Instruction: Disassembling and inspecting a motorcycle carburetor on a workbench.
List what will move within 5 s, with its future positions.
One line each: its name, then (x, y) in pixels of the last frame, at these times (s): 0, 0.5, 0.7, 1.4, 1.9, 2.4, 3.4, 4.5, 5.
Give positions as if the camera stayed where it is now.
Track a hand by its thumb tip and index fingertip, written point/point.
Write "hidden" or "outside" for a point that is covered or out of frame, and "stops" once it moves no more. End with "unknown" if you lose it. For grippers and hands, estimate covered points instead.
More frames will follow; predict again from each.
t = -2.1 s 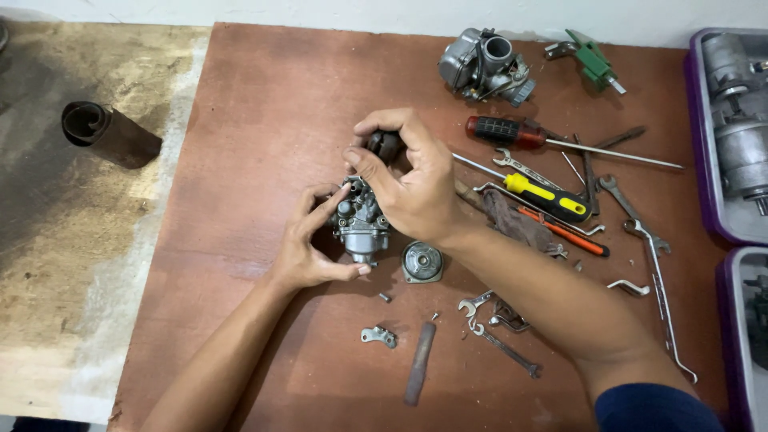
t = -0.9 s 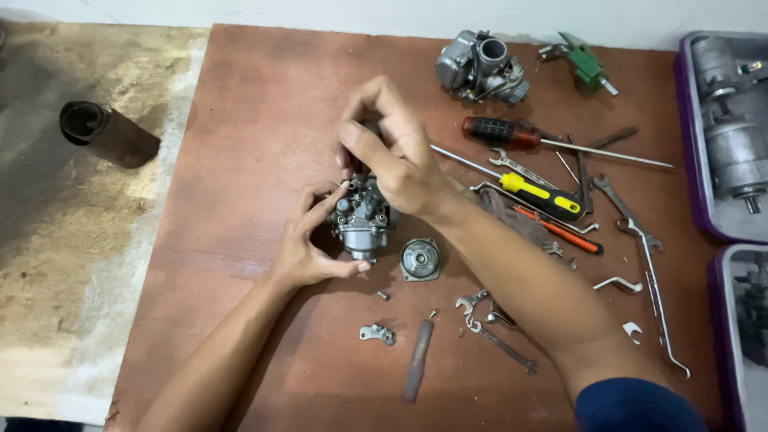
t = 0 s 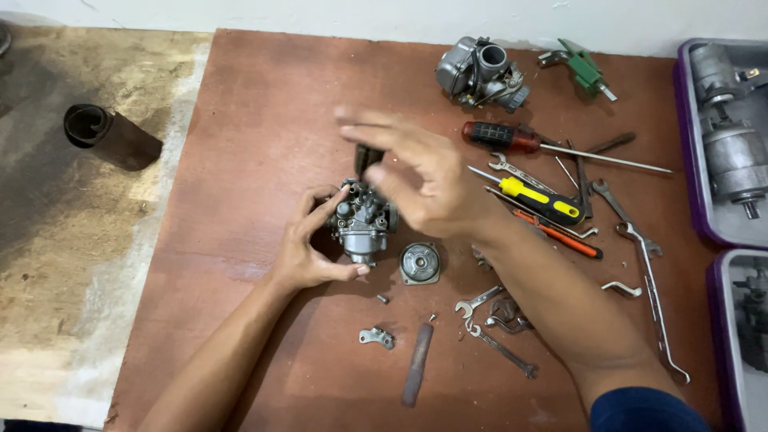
dark brown-handled screwdriver: (367, 161) (367, 158) (371, 165) (372, 158) (371, 157) (370, 162) (370, 158) (370, 159) (371, 193)
right hand: (371, 172)/(344, 136) (368, 167)/(353, 124) (350, 178)/(350, 147) (378, 162)/(356, 123) (369, 166)/(359, 123) (353, 177)/(354, 144) (372, 164)/(354, 135) (379, 163)/(353, 132) (357, 198)/(370, 182)

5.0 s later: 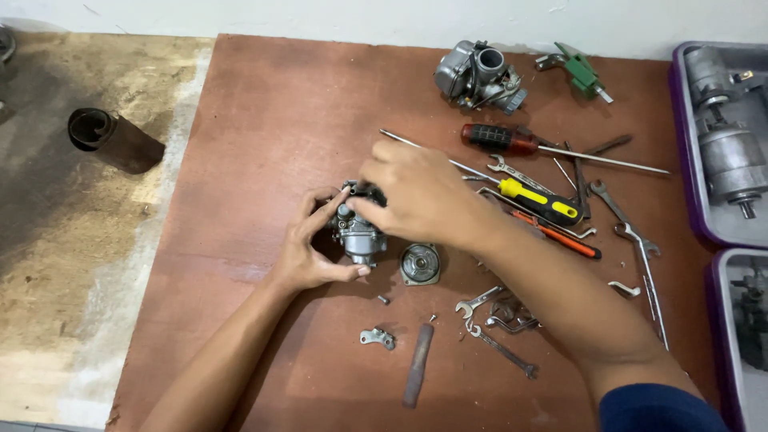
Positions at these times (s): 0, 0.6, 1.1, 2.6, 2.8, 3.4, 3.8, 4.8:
right hand: (360, 199)/(373, 183) (357, 201)/(373, 196) (396, 268)/(404, 258) (403, 312)/(401, 310) (414, 298)/(402, 299) (391, 215)/(391, 223) (389, 215)/(394, 224) (386, 220)/(398, 223)

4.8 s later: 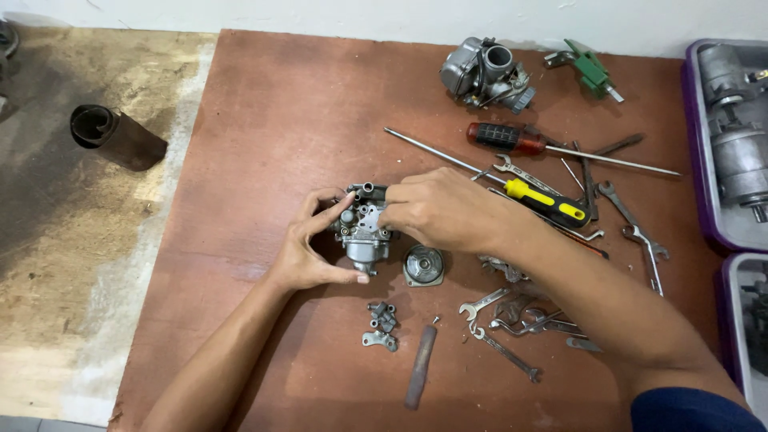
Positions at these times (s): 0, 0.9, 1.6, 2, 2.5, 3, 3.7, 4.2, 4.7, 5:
short metal screw: (377, 302) (377, 302) (377, 302) hidden hidden hidden hidden (360, 202) hidden hidden
right hand: (387, 220)/(399, 222) (396, 228)/(398, 223) (405, 302)/(401, 306) (370, 306)/(381, 302) (371, 317)/(387, 307) (370, 309)/(379, 307) (397, 247)/(379, 244) (371, 201)/(364, 202) (367, 207)/(368, 208) (370, 206)/(375, 202)

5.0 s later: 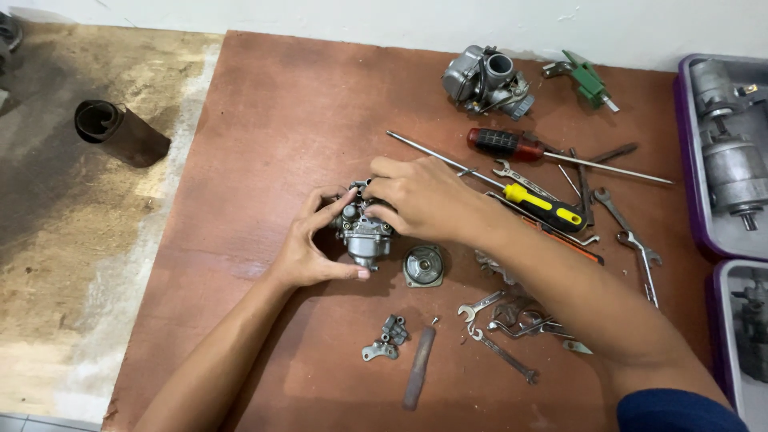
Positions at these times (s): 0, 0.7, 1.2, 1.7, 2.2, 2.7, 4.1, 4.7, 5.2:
dark brown-handled screwdriver: hidden hidden (377, 208) (392, 208) (408, 208) (428, 208) (451, 234) stops
dirty gray-brown rag: (515, 238) (515, 238) (515, 238) (515, 238) (515, 238) (515, 238) (515, 238) (515, 238) (532, 253)
right hand: (373, 206)/(378, 202) (368, 206)/(377, 198) (368, 210)/(379, 197) (363, 207)/(378, 199) (367, 203)/(377, 199) (419, 219)/(408, 205) (551, 252)/(545, 236) (609, 240)/(596, 225) (544, 256)/(538, 232)

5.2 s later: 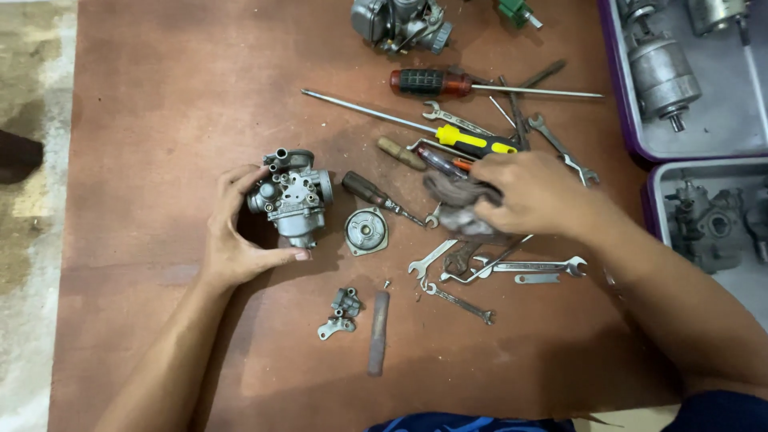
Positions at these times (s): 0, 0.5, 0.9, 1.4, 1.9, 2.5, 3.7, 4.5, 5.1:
dirty gray-brown rag: (464, 204) (443, 233) stops
small translucent screwdriver with red cap: (439, 161) (439, 161) (434, 165) (436, 169) (411, 165) (336, 207) (339, 189) (340, 176) (338, 174)
right hand: (480, 203)/(472, 179) (464, 185)/(462, 158) (448, 179)/(450, 160) (438, 182)/(450, 163) (417, 180)/(398, 155) (313, 204)/(316, 201) (313, 198)/(307, 202) (316, 203)/(306, 198) (317, 205)/(304, 199)

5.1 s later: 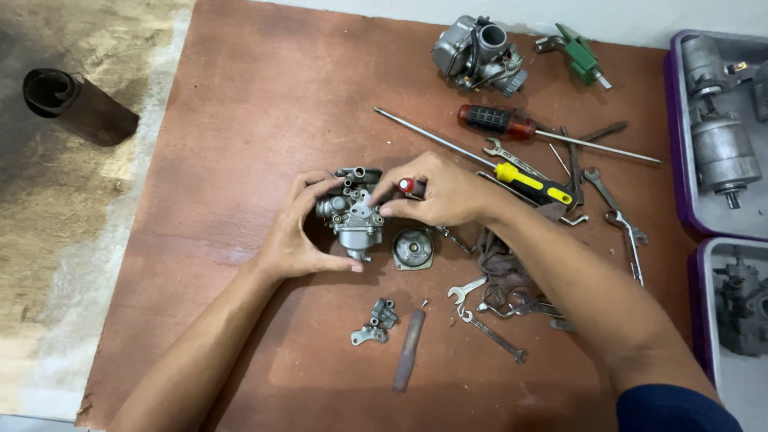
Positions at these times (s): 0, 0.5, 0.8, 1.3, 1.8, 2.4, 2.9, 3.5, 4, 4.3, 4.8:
small translucent screwdriver with red cap: (412, 187) (410, 186) (411, 184) (412, 183) (413, 183) (412, 183) (412, 181) (410, 182) (384, 196) (361, 206) (389, 221)
right hand: (385, 211)/(374, 204) (382, 210)/(370, 204) (383, 211)/(372, 203) (386, 203)/(372, 200) (384, 207)/(371, 201) (386, 212)/(378, 202) (386, 206)/(376, 197) (387, 210)/(376, 196) (370, 200)/(361, 190) (371, 195)/(366, 183) (417, 203)/(392, 204)

